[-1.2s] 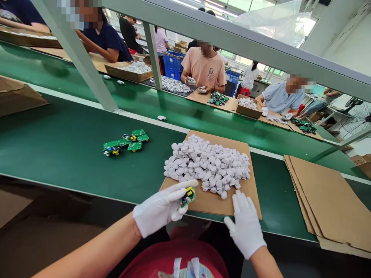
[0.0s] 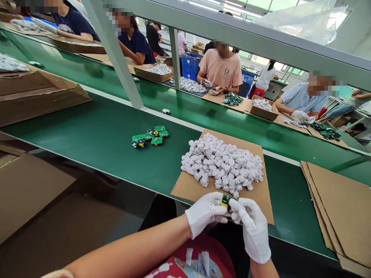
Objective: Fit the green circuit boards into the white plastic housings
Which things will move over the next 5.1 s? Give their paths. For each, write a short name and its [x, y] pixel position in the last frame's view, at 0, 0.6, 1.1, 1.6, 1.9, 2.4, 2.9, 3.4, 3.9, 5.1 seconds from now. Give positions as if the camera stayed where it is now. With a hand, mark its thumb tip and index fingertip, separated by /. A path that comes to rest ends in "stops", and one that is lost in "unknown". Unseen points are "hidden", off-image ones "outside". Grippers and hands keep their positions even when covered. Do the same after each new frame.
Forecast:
green circuit board: [226, 202] [225, 199] [227, 200] [226, 198] [226, 198] [229, 200] [225, 200] [228, 203] [225, 213] [225, 205]
white plastic housing: [234, 205] [231, 204] [233, 202] [230, 202] [229, 206] [230, 208] [226, 207] [230, 211] [227, 217] [226, 211]
left hand: [232, 210]/[233, 203] [229, 210]/[233, 193] [232, 209]/[236, 195] [236, 204]/[234, 207] [237, 204]/[234, 207] [234, 204]/[229, 211] [235, 206]/[232, 209] [230, 202]/[233, 205] [229, 206]/[232, 215] [234, 210]/[235, 211]
right hand: [241, 208]/[241, 203] [238, 213]/[237, 205] [236, 209]/[233, 204] [231, 208]/[229, 198] [233, 209]/[242, 190] [229, 208]/[234, 190] [227, 214]/[228, 201] [233, 204]/[231, 190] [228, 208]/[227, 192] [228, 207]/[224, 194]

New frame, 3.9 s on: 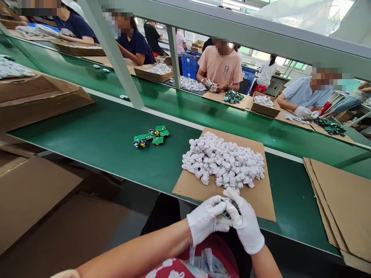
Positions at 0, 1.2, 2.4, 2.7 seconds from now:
green circuit board: [225, 210] [226, 203] stops
white plastic housing: [227, 215] [227, 209] stops

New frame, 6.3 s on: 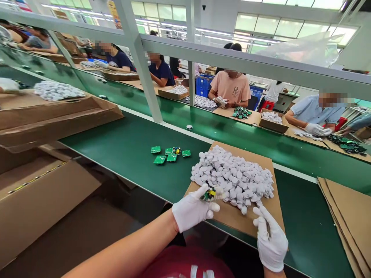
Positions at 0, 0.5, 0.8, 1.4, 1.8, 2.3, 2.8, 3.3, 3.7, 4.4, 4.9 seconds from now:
green circuit board: [209, 194] [229, 217] [230, 217] [230, 215] [230, 220] [234, 219] [236, 213] [235, 215] [233, 209] stops
white plastic housing: hidden hidden hidden hidden hidden hidden [248, 221] [242, 217] [238, 212] [238, 220] [238, 219]
left hand: [209, 185]/[220, 193] [227, 208]/[233, 210] [230, 215]/[233, 205] [231, 207]/[236, 207] [233, 212]/[233, 213] [234, 213]/[236, 212] [242, 216]/[239, 212] [240, 224]/[243, 210] [244, 220]/[244, 217] [244, 216]/[242, 220] [240, 213]/[239, 221]

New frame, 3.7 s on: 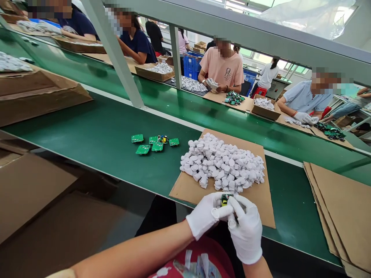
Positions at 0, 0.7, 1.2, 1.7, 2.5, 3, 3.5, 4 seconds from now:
green circuit board: [226, 200] [229, 201] [229, 200] [229, 202] [230, 211] [228, 214] [230, 209] [232, 205]
white plastic housing: [231, 201] [232, 209] [232, 209] [230, 209] [234, 218] [231, 219] [233, 215] [233, 213]
left hand: [237, 209]/[237, 205] [237, 205]/[235, 208] [234, 203]/[232, 210] [236, 209]/[234, 209] [233, 209]/[237, 207] [230, 204]/[231, 212] [232, 206]/[235, 209] [237, 211]/[238, 216]
right hand: [233, 210]/[231, 197] [232, 213]/[238, 193] [233, 213]/[236, 197] [232, 219]/[234, 197] [236, 208]/[229, 193] [229, 208]/[228, 190] [237, 203]/[230, 190] [232, 205]/[223, 197]

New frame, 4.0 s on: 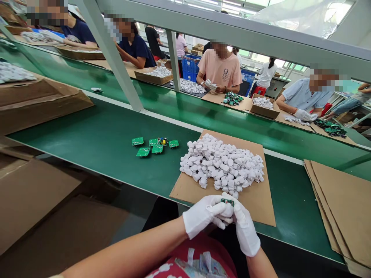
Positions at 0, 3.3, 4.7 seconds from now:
green circuit board: [227, 202] [168, 111] [168, 111]
white plastic housing: [228, 210] [168, 110] [168, 110]
green circuit board: [174, 144] [189, 170] [240, 199]
left hand: [234, 208]/[236, 214] [195, 172]/[198, 172] [241, 189]/[248, 194]

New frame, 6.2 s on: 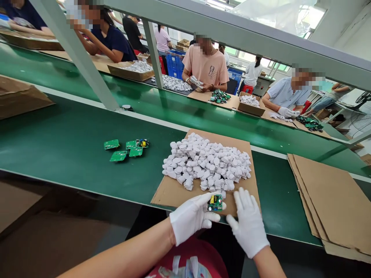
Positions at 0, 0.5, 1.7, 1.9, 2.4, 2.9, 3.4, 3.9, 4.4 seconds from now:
green circuit board: [216, 202] [219, 202] [213, 196] [214, 200] [211, 196] [211, 199] [213, 195] [217, 199] [217, 207]
white plastic housing: hidden [247, 195] [224, 200] [220, 200] [217, 199] [216, 201] [217, 205] [217, 207] [218, 218]
left hand: [214, 193]/[221, 196] [218, 199]/[222, 199] [216, 206]/[220, 191] [214, 209]/[220, 192] [217, 202]/[223, 197] [224, 205]/[223, 206] [219, 200]/[218, 207] [221, 202]/[219, 209] [216, 204]/[223, 202]
right hand: [233, 211]/[237, 190] [245, 199]/[248, 187] unknown

